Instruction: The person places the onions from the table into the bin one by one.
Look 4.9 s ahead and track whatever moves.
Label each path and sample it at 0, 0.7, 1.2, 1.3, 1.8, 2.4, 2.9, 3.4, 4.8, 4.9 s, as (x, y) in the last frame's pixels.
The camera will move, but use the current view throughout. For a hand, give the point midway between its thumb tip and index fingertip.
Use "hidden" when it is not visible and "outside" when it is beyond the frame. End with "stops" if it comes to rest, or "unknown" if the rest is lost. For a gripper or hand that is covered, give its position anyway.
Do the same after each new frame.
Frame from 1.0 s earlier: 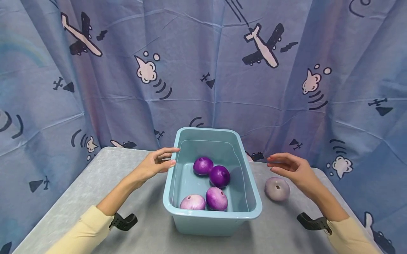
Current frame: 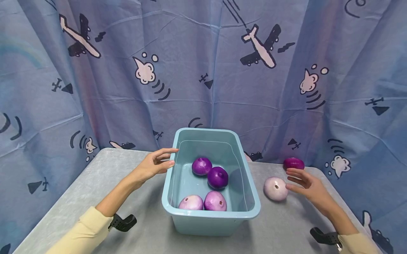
pale purple onion: (275, 188) (275, 188) (275, 189) (276, 186) (278, 175) (272, 162) (263, 153) (246, 149) (210, 194) (210, 194)
right hand: (292, 177) (281, 184) (281, 184) (282, 182) (285, 171) (280, 159) (271, 150) (254, 146) (267, 156) (271, 158)

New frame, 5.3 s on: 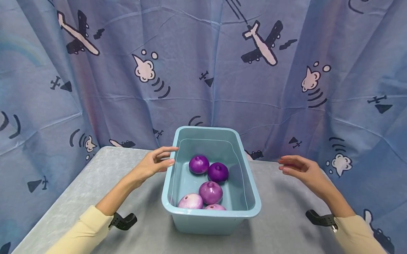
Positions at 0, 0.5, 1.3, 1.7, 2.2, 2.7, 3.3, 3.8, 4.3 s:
right hand: (288, 164) (303, 172) (311, 171) (311, 169) (306, 164) (303, 163) (301, 162) (300, 162) (303, 163)

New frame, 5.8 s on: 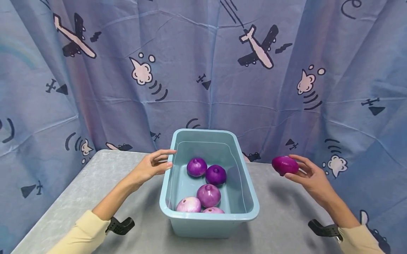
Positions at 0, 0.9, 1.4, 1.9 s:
dark magenta onion: (285, 165) (266, 156) (253, 153) (236, 152)
right hand: (293, 164) (275, 156) (263, 153) (247, 153)

